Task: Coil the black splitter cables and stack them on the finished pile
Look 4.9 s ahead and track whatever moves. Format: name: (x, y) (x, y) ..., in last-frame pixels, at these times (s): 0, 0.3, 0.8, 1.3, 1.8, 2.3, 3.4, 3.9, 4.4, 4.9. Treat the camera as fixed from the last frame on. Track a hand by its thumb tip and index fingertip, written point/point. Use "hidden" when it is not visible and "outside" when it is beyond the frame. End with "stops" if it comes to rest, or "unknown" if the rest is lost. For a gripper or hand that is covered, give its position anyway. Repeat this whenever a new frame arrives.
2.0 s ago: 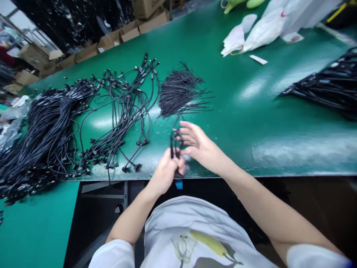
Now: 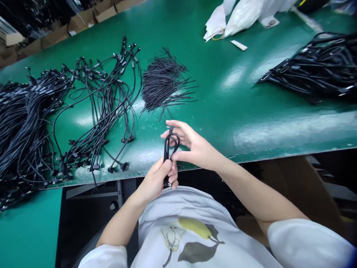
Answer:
black splitter cable: (169, 154) (167, 157) (169, 160) (169, 159) (157, 142) (159, 140) (163, 138) (162, 135) (169, 156) (150, 145)
black twist tie: hidden hidden hidden hidden (187, 81) (172, 125) hidden hidden hidden hidden
left hand: (174, 158)/(174, 168) (166, 153)/(174, 166) (168, 159)/(174, 169) (171, 159)/(168, 166) (155, 143)/(159, 150) (157, 140)/(160, 133) (163, 151)/(156, 133) (154, 152)/(170, 161) (159, 154)/(174, 163) (155, 146)/(160, 149)
right hand: (168, 155)/(163, 126) (174, 142)/(161, 132) (177, 152)/(170, 152) (174, 154)/(178, 158) (191, 84)/(192, 86) (175, 128)/(178, 130) (167, 147)/(168, 151) (161, 144)/(170, 151) (164, 152)/(174, 160) (167, 155)/(166, 151)

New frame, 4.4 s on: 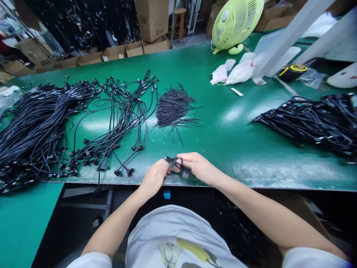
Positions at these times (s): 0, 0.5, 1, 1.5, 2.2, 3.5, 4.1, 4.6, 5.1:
black splitter cable: (177, 165) (160, 153) (171, 156) (170, 155) (172, 149) hidden hidden hidden hidden
black splitter cable: hidden hidden hidden hidden hidden hidden (103, 107) (134, 156) (134, 126)
left hand: (169, 162)/(179, 174) (164, 155)/(168, 159) (166, 160)/(165, 145) (174, 155)/(175, 143) (177, 148)/(175, 155) (78, 138)/(77, 135) (46, 171)/(53, 173) (119, 161)/(127, 151) (99, 143)/(108, 134)
right hand: (174, 160)/(180, 170) (176, 164)/(173, 161) (186, 154)/(183, 154) (172, 163)/(169, 160) (176, 156)/(174, 145) (189, 117)/(188, 116) (136, 48)/(144, 59) (155, 147)/(158, 147) (202, 143)/(194, 140)

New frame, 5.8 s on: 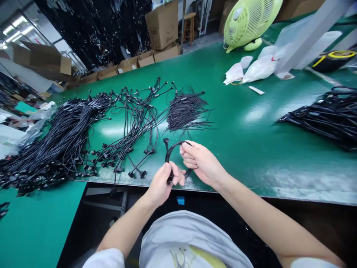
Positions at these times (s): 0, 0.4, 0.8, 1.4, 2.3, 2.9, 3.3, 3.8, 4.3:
black splitter cable: (175, 157) (180, 170) (183, 175) (164, 155) (183, 186) (179, 162) (174, 157) (181, 155) (191, 161)
black twist tie: hidden hidden hidden hidden hidden hidden (208, 121) (179, 160) hidden
left hand: (166, 159)/(175, 172) (183, 177)/(181, 186) (184, 173)/(192, 184) (164, 149)/(169, 156) (187, 179)/(186, 190) (178, 162)/(180, 172) (174, 158)/(176, 166) (180, 159)/(185, 153) (179, 174)/(174, 154)
right hand: (181, 145)/(183, 155) (182, 151)/(175, 154) (183, 140)/(175, 146) (171, 169)/(174, 159) (186, 181)/(195, 181) (214, 117)/(211, 118) (216, 115)/(223, 119) (186, 167)/(185, 168) (181, 181)/(180, 178)

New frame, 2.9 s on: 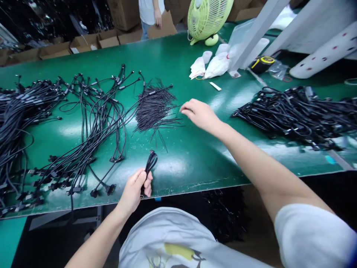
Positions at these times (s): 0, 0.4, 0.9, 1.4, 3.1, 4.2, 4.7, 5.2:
black splitter cable: (148, 169) (143, 164) (150, 161) (161, 167) (161, 170) (159, 178) hidden hidden
black twist tie: hidden (176, 118) (149, 167) hidden hidden hidden hidden hidden
left hand: (148, 171)/(150, 179) (142, 166)/(146, 174) (150, 167)/(155, 158) (150, 182)/(143, 159) (163, 187)/(166, 190) (165, 177)/(161, 169) (138, 180)/(139, 170) (73, 153)/(76, 150)
right hand: (181, 114)/(179, 115) (183, 111)/(189, 115) (156, 174)/(155, 174) (150, 197)/(150, 190) (161, 172)/(166, 178) (161, 182)/(167, 173) unknown

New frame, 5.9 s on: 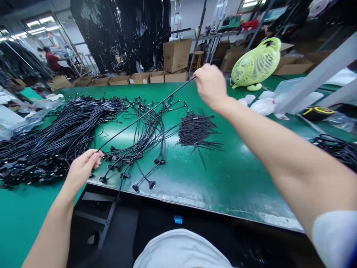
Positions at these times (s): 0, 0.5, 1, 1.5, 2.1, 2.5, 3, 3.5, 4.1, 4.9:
black splitter cable: (147, 112) (185, 167) (174, 145) (187, 171) (191, 184) (202, 194) (196, 181) (181, 168) (197, 176) (203, 185)
left hand: (98, 152)/(102, 155) (182, 177)/(186, 178) (157, 154)/(164, 152) (182, 169)/(188, 182) (195, 189)/(195, 191) (205, 196)/(212, 211) (190, 174)/(203, 186) (176, 164)/(191, 165) (209, 191)/(210, 187) (216, 195)/(210, 203)
right hand: (197, 74)/(198, 78) (206, 174)/(207, 175) (216, 185)/(217, 188) (196, 159)/(193, 166) (197, 169)/(188, 171) (196, 174)/(191, 173) (197, 174)/(196, 162) (186, 181)/(186, 181) (189, 180)/(193, 168) (194, 171)/(194, 176)

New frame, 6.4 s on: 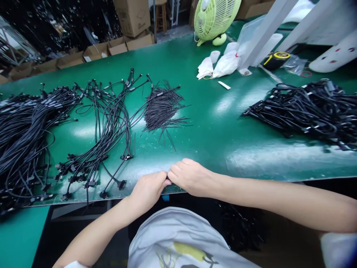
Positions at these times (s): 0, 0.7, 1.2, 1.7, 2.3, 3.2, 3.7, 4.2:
black splitter cable: (167, 177) (167, 157) (149, 151) (157, 153) (152, 153) (169, 162) (158, 152) (157, 180)
black twist tie: hidden hidden (170, 113) (161, 147) (151, 158) (156, 155) (158, 153) (159, 179)
left hand: (168, 180)/(163, 187) (160, 162)/(163, 168) (149, 152)/(152, 158) (154, 154)/(159, 146) (152, 159)/(158, 153) (159, 173)/(166, 172) (156, 157)/(162, 148) (148, 158)/(166, 170)
right hand: (173, 175)/(176, 180) (171, 147)/(171, 146) (173, 114)/(174, 115) (160, 142)/(164, 141) (158, 163)/(158, 164) (165, 177)/(169, 171) (160, 155)/(161, 163) (163, 178)/(167, 181)

